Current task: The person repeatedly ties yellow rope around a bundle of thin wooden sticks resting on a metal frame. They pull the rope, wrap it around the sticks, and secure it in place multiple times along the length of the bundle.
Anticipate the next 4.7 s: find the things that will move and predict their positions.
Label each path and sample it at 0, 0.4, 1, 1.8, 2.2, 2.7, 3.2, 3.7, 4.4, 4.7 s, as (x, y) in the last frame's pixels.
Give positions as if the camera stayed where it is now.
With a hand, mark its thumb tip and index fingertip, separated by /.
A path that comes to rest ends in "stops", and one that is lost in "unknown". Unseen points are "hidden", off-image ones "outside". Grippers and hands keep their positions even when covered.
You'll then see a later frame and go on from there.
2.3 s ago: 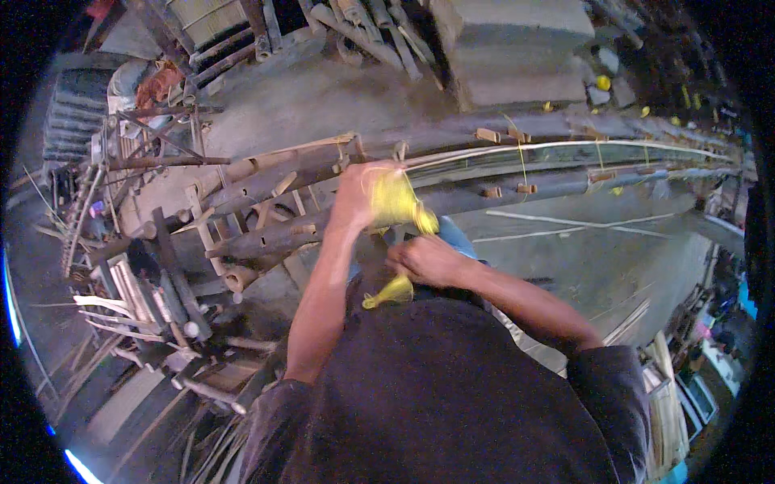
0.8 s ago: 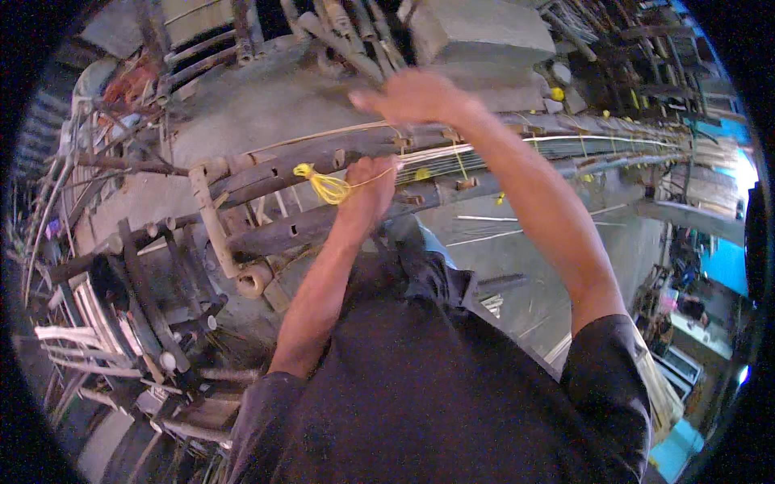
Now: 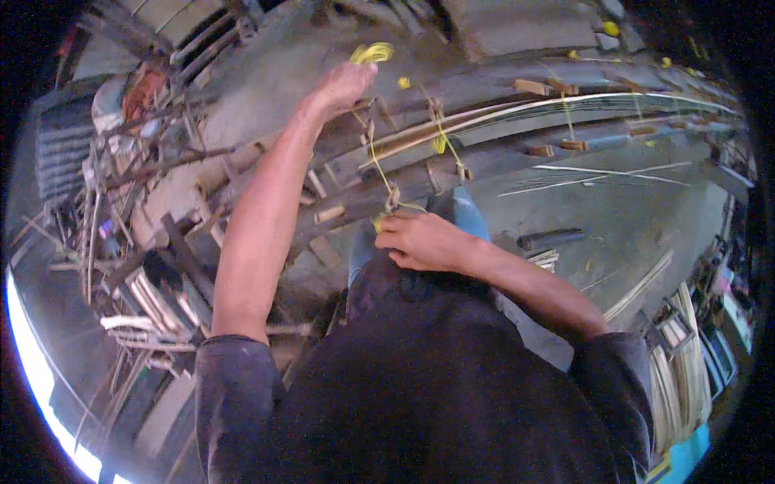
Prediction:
yellow rope bundle: (373, 53) (338, 72) (351, 97) hidden hidden hidden hidden hidden hidden hidden
yellow rope bundle: (380, 224) (428, 211) hidden hidden hidden hidden hidden hidden hidden hidden
left hand: (373, 62)/(360, 78) (303, 75)/(302, 59) (249, 235)/(255, 214) (389, 192)/(395, 178) (575, 302)/(584, 291) unknown
right hand: (388, 251)/(388, 248) (451, 142)/(446, 133) (426, 125)/(435, 123) (453, 313)/(455, 312) (476, 267)/(470, 267) unknown

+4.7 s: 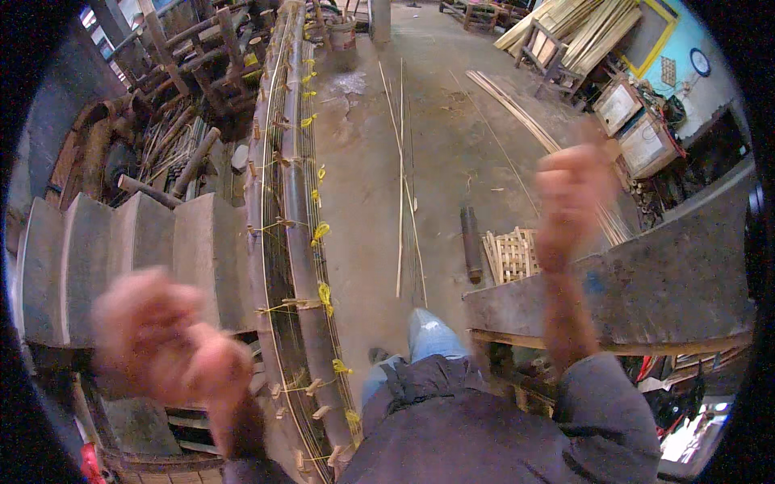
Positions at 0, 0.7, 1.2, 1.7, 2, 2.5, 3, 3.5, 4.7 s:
long thin bamboo strip: (408, 200) (408, 200) (413, 191) (420, 103) (375, 56) (249, 98) (301, 108) stops
left hand: (189, 322)/(160, 289) (266, 175)/(273, 160) (332, 159)/(318, 157) (357, 191)/(343, 185) (391, 186)/(396, 191) (275, 327)/(280, 328) (275, 376)/(275, 379) (218, 206)/(217, 217) (282, 5)/(282, 7)
right hand: (539, 193)/(545, 165) (408, 240)/(410, 245) (413, 230)/(414, 231) (429, 152)/(431, 156) (374, 72)/(374, 73) (361, 216)/(364, 212) (448, 281)/(455, 283) (406, 202)/(412, 203) (352, 48)/(353, 51)

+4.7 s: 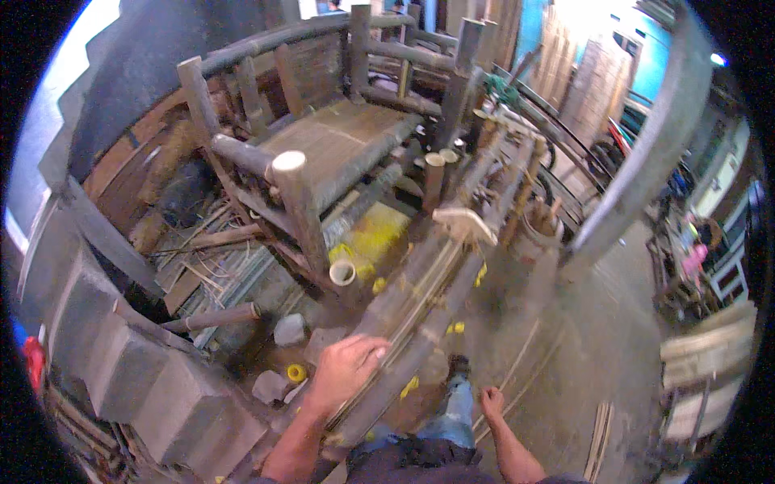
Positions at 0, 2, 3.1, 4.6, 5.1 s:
long thin bamboo strip: (400, 321) (398, 309) (399, 314) (385, 324) (411, 281)
yellow rope bundle: hidden (369, 291) (369, 291) (440, 370) (456, 297)
left hand: (382, 352)/(383, 344) (399, 330)/(392, 345) (385, 338)/(385, 345) (401, 291)/(404, 300) (367, 279)/(360, 286)
right hand: (481, 391)/(478, 394) (475, 197)/(467, 210) (460, 220)/(449, 235) (443, 366)/(433, 368) (509, 312)/(502, 309)

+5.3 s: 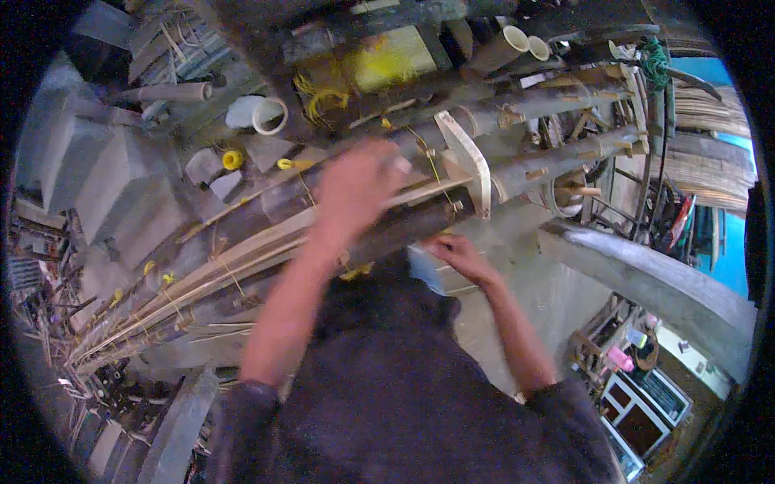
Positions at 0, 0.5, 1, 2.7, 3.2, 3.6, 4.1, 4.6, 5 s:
long thin bamboo strip: (297, 240) (349, 218) (286, 233) (286, 233) (286, 233) (169, 305) (256, 253) (256, 253) (137, 328)
yellow rope bundle: hidden (334, 151) (392, 76) (397, 119) (397, 119) (397, 119) (397, 119) (397, 119) hidden
yellow rope bundle: (387, 123) (402, 191) (412, 248) hidden hidden hidden hidden hidden hidden
yellow rope bundle: hidden hidden hidden (207, 197) (230, 196) stops
yellow rope bundle: hidden hidden hidden (263, 334) (275, 319) (284, 307) (296, 291) stops
yellow rope bundle: hidden hidden hidden hidden (200, 344) (139, 274) (124, 257) (166, 285) (166, 285)
yellow rope bundle: hidden hidden hidden (160, 298) (160, 298) (160, 298) (198, 367) hidden hidden
left hand: (393, 164)/(384, 150) (433, 186)/(425, 185) (409, 82)/(406, 100) (206, 200)/(218, 215) (154, 287)/(157, 274) (192, 298)/(193, 295) (155, 283)/(169, 286) (121, 270)/(128, 261) (155, 325)/(155, 320)
right hand: (444, 244)/(438, 236) (394, 119)/(388, 105) (411, 272)/(404, 263) (259, 348)/(268, 342) (202, 353)/(205, 349) (136, 247)/(147, 236) (209, 357)/(220, 353) (191, 362)/(190, 344) (101, 337)/(100, 325)

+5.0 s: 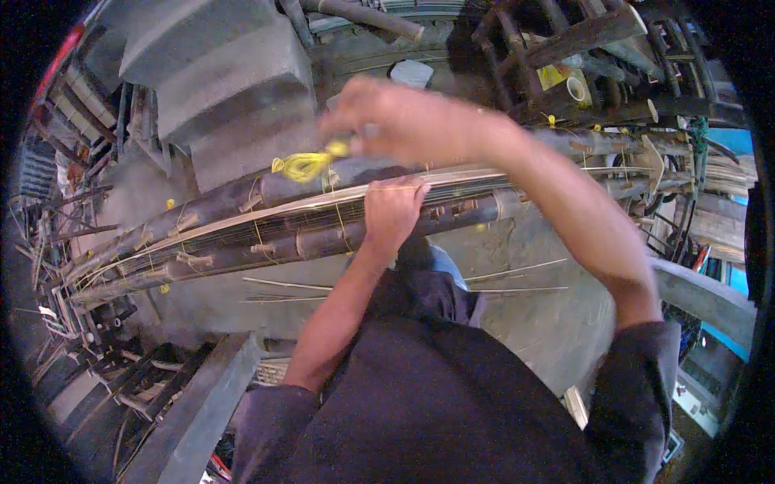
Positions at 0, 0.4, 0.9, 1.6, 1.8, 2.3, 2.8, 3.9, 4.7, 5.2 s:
long thin bamboo strip: (357, 192) (379, 191) (379, 192) (329, 195) (322, 196) (333, 205) (333, 205) (333, 205) (304, 204) (287, 213)
yellow rope bundle: (303, 165) (402, 252) (434, 122) hidden hidden hidden (341, 144) (341, 144) (341, 144) hidden
yellow rope bundle: (338, 149) (422, 272) (459, 265) (428, 242) stops
yellow rope bundle: hidden hidden hidden (285, 111) (282, 116) (319, 111) (256, 171) stops
yellow rope bundle: (279, 164) (279, 164) (279, 164) (279, 164) (321, 142) hidden hidden hidden hidden hidden
yellow rope bundle: hidden hidden hidden hidden hidden hidden hidden hidden (240, 281) (201, 142)
left hand: (423, 193)/(417, 189) (420, 191)/(410, 189) (385, 105)/(380, 115) (345, 201)/(340, 197) (337, 198)/(333, 195) (334, 117)/(328, 137) (220, 145)/(229, 142) (214, 221)/(219, 215) (258, 219)/(255, 224) (246, 149)/(253, 150)
right hand: (366, 146)/(359, 132) (410, 232)/(415, 234) (405, 298)/(388, 271) (298, 130)/(314, 126) (327, 171)/(330, 162) (328, 292)/(328, 286) (387, 188)/(390, 183) (291, 292)/(295, 281) (245, 247)/(251, 241) (266, 309)/(255, 292)

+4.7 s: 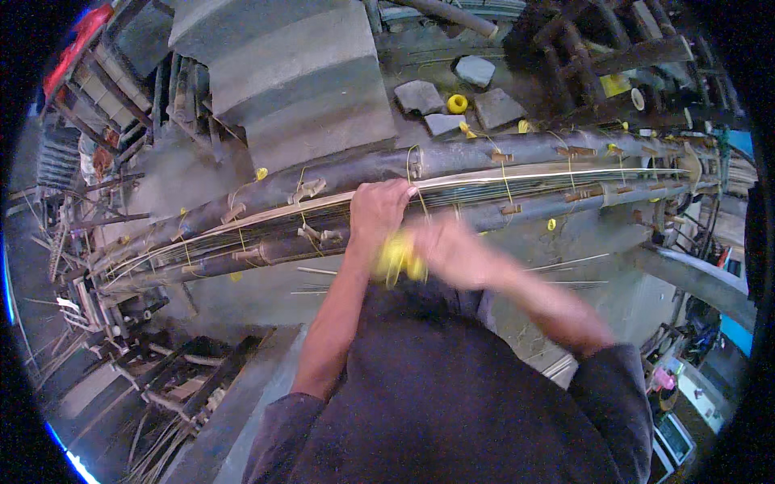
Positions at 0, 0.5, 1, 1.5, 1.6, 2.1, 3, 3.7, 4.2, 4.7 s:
long thin bamboo strip: (387, 189) (364, 197) (364, 197) (377, 179) (367, 182) (364, 202) (364, 202) (300, 207) (225, 220) (178, 234)
yellow rope bundle: (390, 258) (324, 102) hidden hidden hidden hidden hidden hidden hidden hidden
yellow rope bundle: (414, 264) (391, 277) (423, 250) stops
yellow rope bundle: hidden hidden hidden (246, 218) (235, 196) (222, 171) (248, 171) hidden hidden hidden
yellow rope bundle: hidden hidden hidden hidden hidden (282, 278) (347, 259) (347, 259) hidden hidden
yellow rope bundle: hidden hidden hidden hidden hidden hidden (246, 280) (244, 303) (260, 270) hidden
left hand: (410, 191)/(400, 197) (388, 116)/(386, 120) (267, 138)/(271, 134) (317, 204)/(316, 204) (323, 198)/(322, 197) (302, 163)/(309, 177) (247, 207)/(248, 191) (250, 223)/(254, 222) (213, 142)/(219, 139) (202, 228)/(203, 220)
right hand: (403, 219)/(405, 214) (404, 291)/(394, 272) (365, 301)/(372, 285) (232, 129)/(260, 128) (290, 104)/(314, 111) (300, 286)/(309, 285) (252, 285)/(254, 278) (246, 277)/(241, 267) (226, 316)/(221, 285) (144, 258)/(140, 252)

